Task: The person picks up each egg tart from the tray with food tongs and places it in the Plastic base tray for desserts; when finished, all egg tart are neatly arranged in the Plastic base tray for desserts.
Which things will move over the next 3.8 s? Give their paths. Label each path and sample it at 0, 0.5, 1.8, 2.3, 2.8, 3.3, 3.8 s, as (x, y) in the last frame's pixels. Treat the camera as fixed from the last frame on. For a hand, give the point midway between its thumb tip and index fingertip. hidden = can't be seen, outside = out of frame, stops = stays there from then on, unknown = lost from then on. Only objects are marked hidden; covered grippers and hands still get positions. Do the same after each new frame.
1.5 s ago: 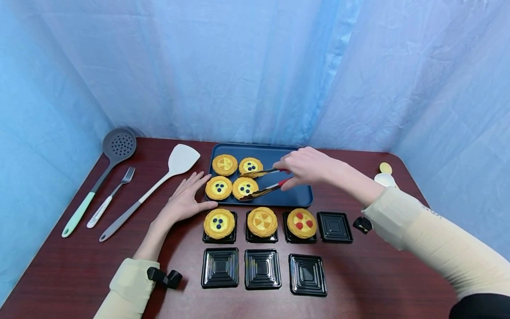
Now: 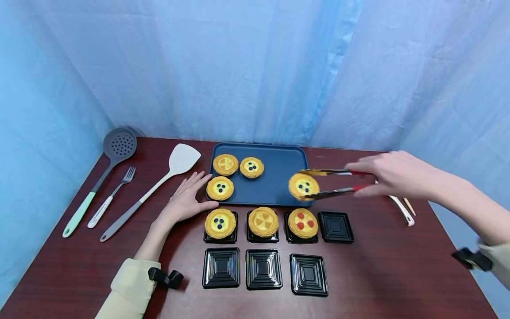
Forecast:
blueberry egg tart: hidden (340, 212) (339, 221) stops

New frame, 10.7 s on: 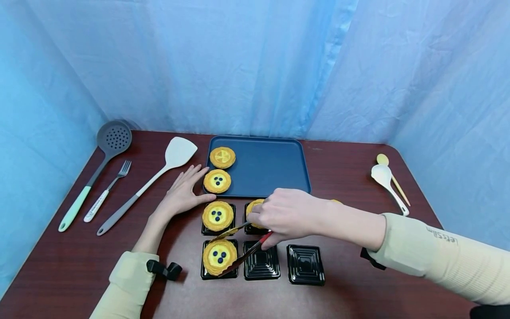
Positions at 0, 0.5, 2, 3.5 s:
red-handled metal food tongs: (247, 239) (246, 239) (247, 240) (245, 171)
right hand: (267, 236) (265, 236) (266, 237) (259, 172)

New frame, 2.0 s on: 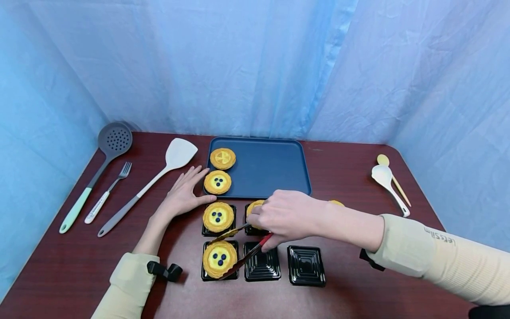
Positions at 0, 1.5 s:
red-handled metal food tongs: (247, 241) (245, 172)
right hand: (266, 237) (260, 173)

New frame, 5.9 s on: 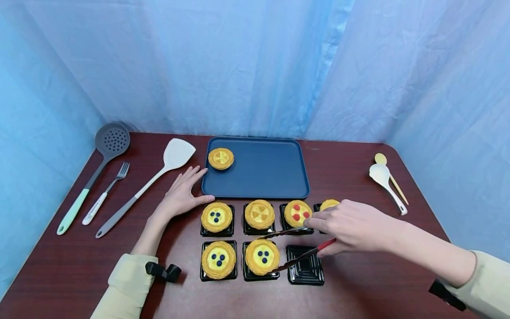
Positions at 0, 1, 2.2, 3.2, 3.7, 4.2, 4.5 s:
red-handled metal food tongs: (301, 243) (300, 243) (300, 243) (300, 243) (300, 243) (301, 240) (292, 190)
right hand: (318, 242) (318, 244) (317, 243) (317, 244) (317, 244) (314, 235) (304, 197)

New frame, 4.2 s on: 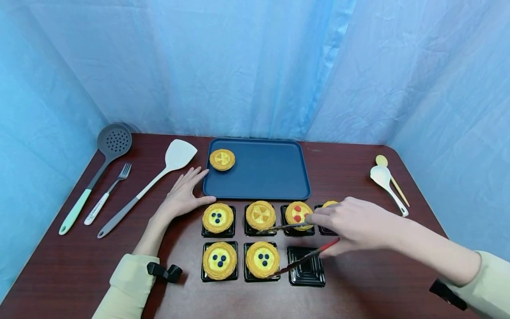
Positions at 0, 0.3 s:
red-handled metal food tongs: (302, 241) (293, 191)
right hand: (315, 236) (305, 198)

